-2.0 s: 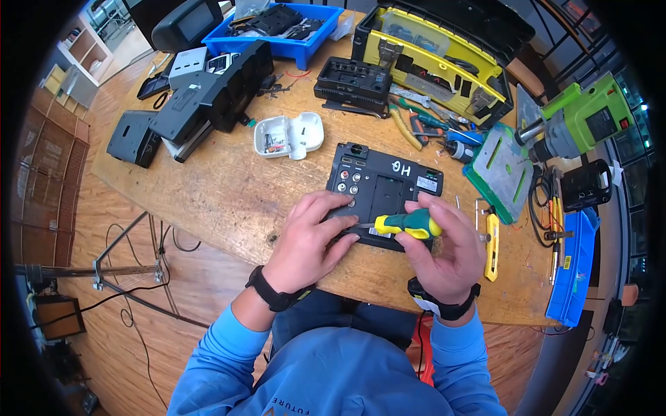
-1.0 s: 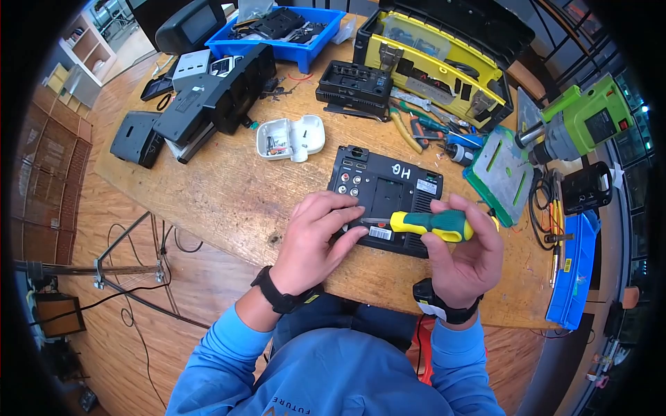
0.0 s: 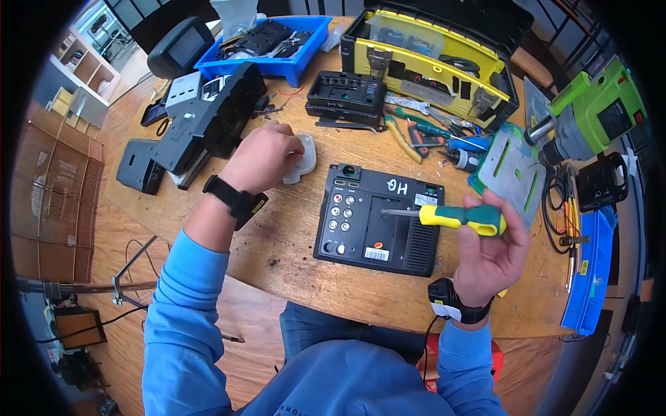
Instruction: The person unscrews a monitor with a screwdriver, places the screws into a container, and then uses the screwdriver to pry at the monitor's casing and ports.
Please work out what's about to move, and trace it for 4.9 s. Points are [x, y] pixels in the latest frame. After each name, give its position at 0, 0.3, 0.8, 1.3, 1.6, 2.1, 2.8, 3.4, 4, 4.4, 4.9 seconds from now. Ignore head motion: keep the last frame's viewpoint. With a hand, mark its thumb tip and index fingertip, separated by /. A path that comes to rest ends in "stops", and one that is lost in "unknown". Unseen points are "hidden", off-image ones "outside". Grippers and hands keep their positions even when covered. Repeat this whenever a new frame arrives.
green and yellow screwdriver: [450, 216] [455, 218] [421, 194] [391, 186] [393, 184] [378, 183] [366, 177] [350, 172] [358, 170] stops
left hand: [294, 158]/[296, 155] [297, 165]/[298, 160] [358, 221]/[365, 200] [360, 218]/[359, 193] [360, 218]/[359, 194] [359, 218]/[357, 193] [363, 219]/[362, 192] [361, 220]/[361, 192] [364, 220]/[360, 192] [362, 218]/[360, 192] [363, 220]/[356, 196]
right hand: [453, 231]/[502, 201] [459, 232]/[506, 205] [421, 205]/[453, 165] [389, 196]/[411, 154] [391, 194]/[412, 152] [366, 190]/[373, 154] [363, 177]/[353, 135] [350, 177]/[337, 141] [361, 170]/[351, 138] stops

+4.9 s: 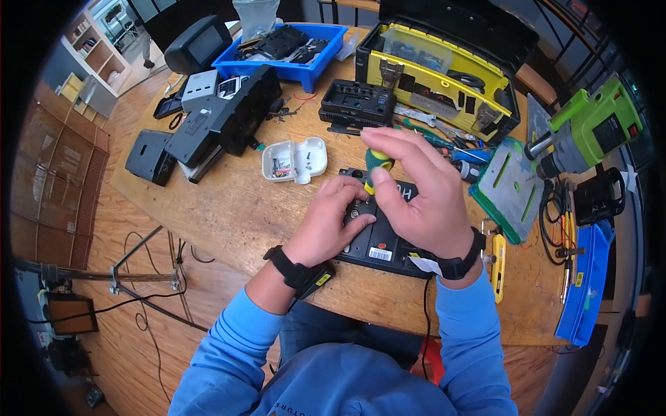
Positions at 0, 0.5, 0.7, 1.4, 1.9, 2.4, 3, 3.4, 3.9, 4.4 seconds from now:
left hand: [369, 221]/[364, 198] [369, 221]/[364, 198] [369, 221]/[363, 198] [368, 218]/[363, 199] [367, 207]/[363, 197] stops
right hand: [374, 172]/[366, 144] [380, 173]/[371, 142] [374, 175]/[366, 142] [375, 187]/[373, 145] [392, 179]/[376, 145] [381, 184]/[377, 139] [385, 186]/[373, 150] [386, 187]/[377, 150] [389, 181]/[385, 143] [376, 192]/[370, 148]

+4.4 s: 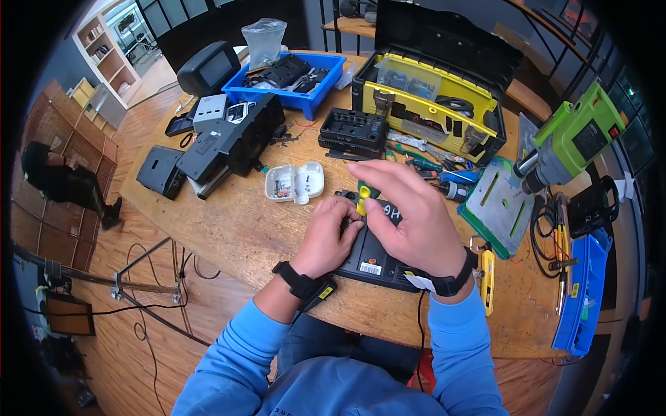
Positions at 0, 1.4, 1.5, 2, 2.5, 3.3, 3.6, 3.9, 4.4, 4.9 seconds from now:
green and yellow screwdriver: [365, 197] [363, 196] [361, 199] [384, 189] [420, 173] [418, 176] [414, 176] [381, 188] [375, 188] [369, 196]
right hand: [361, 208]/[354, 171] [361, 206]/[351, 168] [360, 209]/[349, 173] [380, 196]/[378, 160] [419, 173]/[431, 133] [417, 174]/[429, 136] [412, 178]/[421, 140] [379, 191]/[379, 156] [373, 193]/[370, 159] [366, 202]/[358, 168]

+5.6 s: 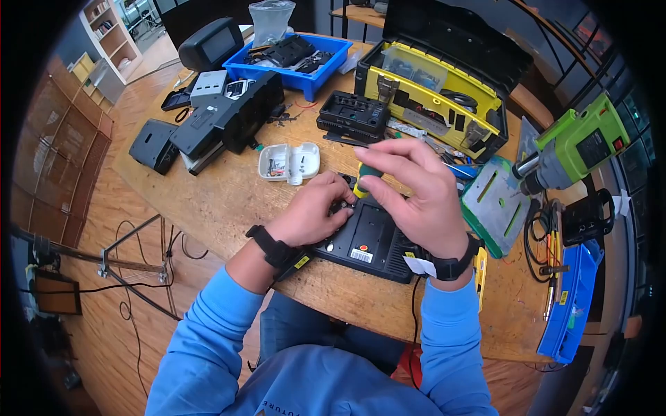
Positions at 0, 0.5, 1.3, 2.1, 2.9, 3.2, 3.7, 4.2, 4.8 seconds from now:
right hand: [378, 180]/[366, 152] [352, 190]/[353, 155] [373, 191]/[358, 167] [378, 180]/[360, 150] [365, 184]/[353, 152] [367, 187]/[358, 152] [373, 183]/[371, 148] [373, 184]/[369, 149] [373, 187]/[365, 154]

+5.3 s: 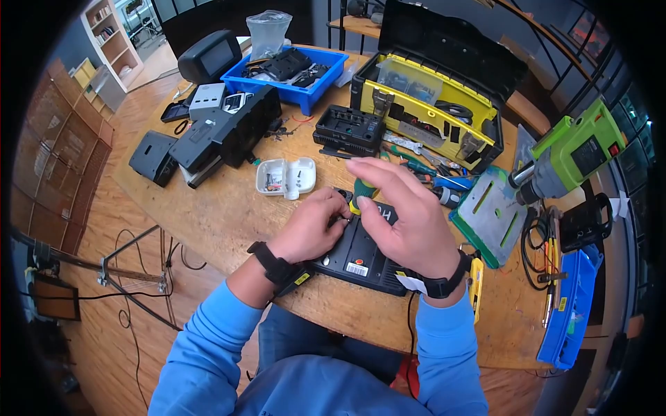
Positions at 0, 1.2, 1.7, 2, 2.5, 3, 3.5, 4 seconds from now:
green and yellow screwdriver: [360, 193] [364, 194] [363, 195] [363, 197] [365, 196] [396, 182] [467, 169] [450, 168]
left hand: [342, 222]/[345, 214] [351, 226]/[344, 217] [351, 226]/[345, 216] [352, 224]/[344, 216] [347, 227]/[348, 218] [348, 222]/[347, 213] [308, 181]/[306, 175] [294, 175]/[296, 172]
right hand: [354, 207]/[349, 174] [363, 200]/[359, 168] [365, 202]/[357, 171] [366, 206]/[355, 170] [369, 209]/[359, 173] [400, 187]/[404, 153] [474, 172]/[497, 141] [455, 175]/[472, 141]

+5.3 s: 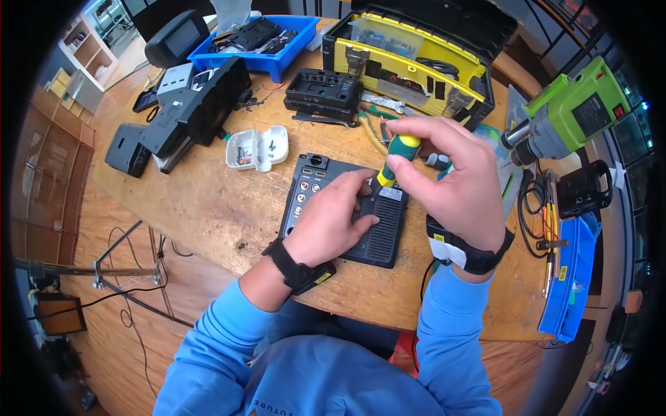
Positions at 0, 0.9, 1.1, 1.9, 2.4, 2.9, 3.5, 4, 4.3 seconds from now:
green and yellow screwdriver: [396, 159] [395, 163] [394, 163] [395, 170] [376, 171] [380, 169] [381, 169] [387, 170] [388, 171]
left hand: [374, 222]/[374, 178] [372, 222]/[374, 181] [372, 221]/[374, 182] [373, 222]/[373, 189] [375, 219]/[369, 197] [373, 222]/[371, 192] stops
right hand: [397, 160]/[396, 125] [396, 163]/[395, 132] [398, 165]/[394, 134] [397, 178]/[387, 142] [371, 191]/[356, 150] [382, 177]/[375, 140] [386, 177]/[379, 145] [403, 172]/[390, 145] [393, 184]/[391, 146]

